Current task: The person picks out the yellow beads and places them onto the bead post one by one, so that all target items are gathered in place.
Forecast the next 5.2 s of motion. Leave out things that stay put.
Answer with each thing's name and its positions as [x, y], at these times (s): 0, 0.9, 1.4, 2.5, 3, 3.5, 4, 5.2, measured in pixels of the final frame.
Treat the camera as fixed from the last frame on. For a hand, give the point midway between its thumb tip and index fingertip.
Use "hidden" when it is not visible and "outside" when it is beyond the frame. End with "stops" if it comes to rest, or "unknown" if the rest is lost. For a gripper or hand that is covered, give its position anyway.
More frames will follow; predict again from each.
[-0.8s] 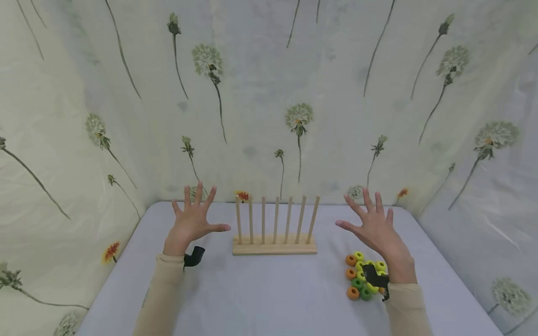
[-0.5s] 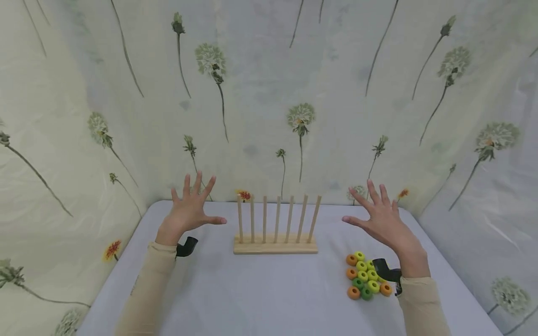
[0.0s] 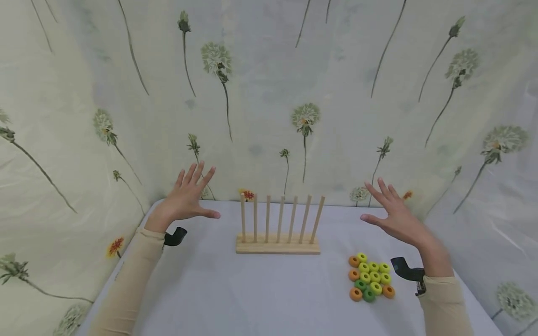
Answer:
yellow bead: [384, 268] [384, 268] [384, 268] [384, 268] [384, 267] [384, 267] [383, 267] [388, 238]
left hand: [229, 191] [241, 214] [251, 228] [253, 240] stops
right hand: [371, 200] [387, 226] [392, 240] [388, 262] [388, 265] [388, 264] [387, 264] [389, 233]

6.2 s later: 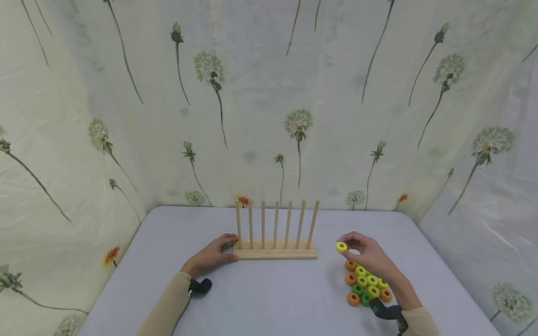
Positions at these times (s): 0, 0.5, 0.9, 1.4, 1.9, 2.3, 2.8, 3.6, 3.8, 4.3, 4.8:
yellow bead: [341, 247] [325, 253] [319, 254] [315, 246] [306, 225] [304, 214] [301, 200] [295, 194] stops
right hand: [347, 245] [332, 250] [326, 251] [322, 243] [314, 224] [312, 213] [308, 200] [303, 193] [301, 193] stops

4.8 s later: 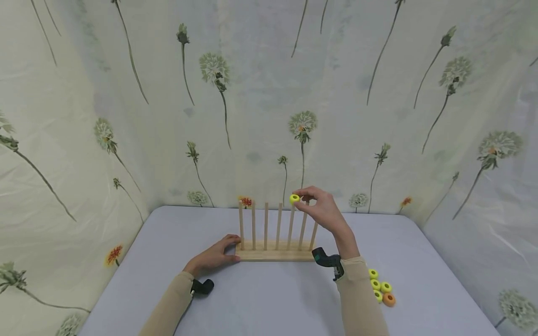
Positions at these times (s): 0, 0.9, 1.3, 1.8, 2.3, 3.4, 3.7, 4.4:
yellow bead: [294, 198] [295, 200] [288, 248] stops
right hand: [303, 198] [303, 201] [303, 200] [303, 200] [303, 198] [307, 202] [306, 211] [315, 232]

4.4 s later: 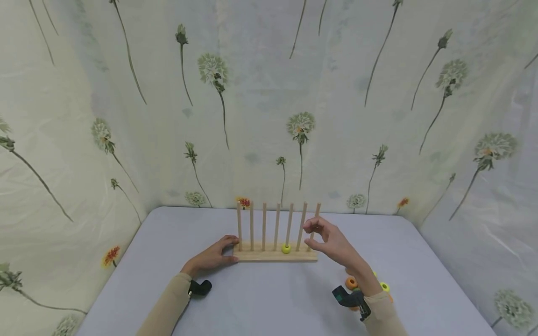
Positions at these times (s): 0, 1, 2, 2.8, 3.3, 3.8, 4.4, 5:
yellow bead: [384, 287] [384, 287] [384, 287] [384, 287] [383, 286] [383, 285] [385, 272] [372, 260]
right hand: [313, 232] [355, 257] [389, 272] [387, 281] [386, 283] [385, 280] [386, 268] [376, 256]

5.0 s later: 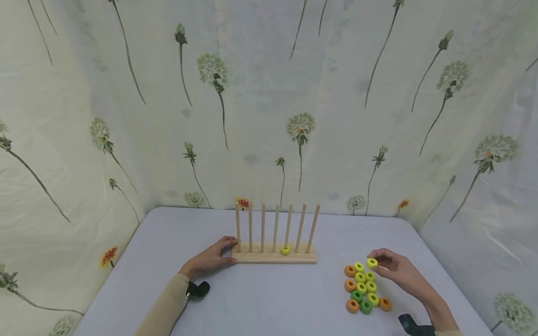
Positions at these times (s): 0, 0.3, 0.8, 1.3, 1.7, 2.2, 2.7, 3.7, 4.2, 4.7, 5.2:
yellow bead: [372, 262] [366, 258] [353, 261] [331, 266] [320, 265] [312, 255] [304, 241] [300, 211] [298, 202] [295, 200] [293, 201]
right hand: [375, 258] [370, 256] [358, 258] [338, 263] [326, 261] [318, 252] [312, 239] [309, 210] [307, 201] [303, 198] [301, 199]

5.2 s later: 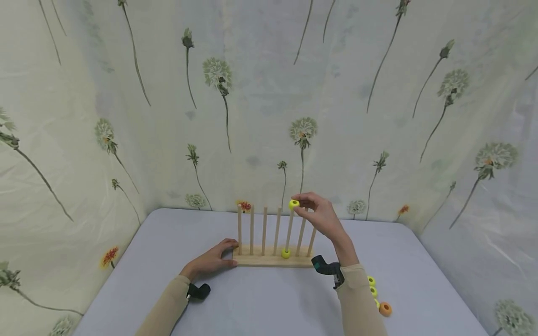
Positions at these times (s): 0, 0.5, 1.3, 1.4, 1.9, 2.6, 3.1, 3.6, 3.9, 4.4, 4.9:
yellow bead: [294, 203] [293, 204] [290, 223] [286, 249] stops
right hand: [303, 202] [303, 203] [302, 204] [302, 203] [302, 203] [302, 203] [307, 202] [305, 213] [301, 229] [308, 259] [335, 280]

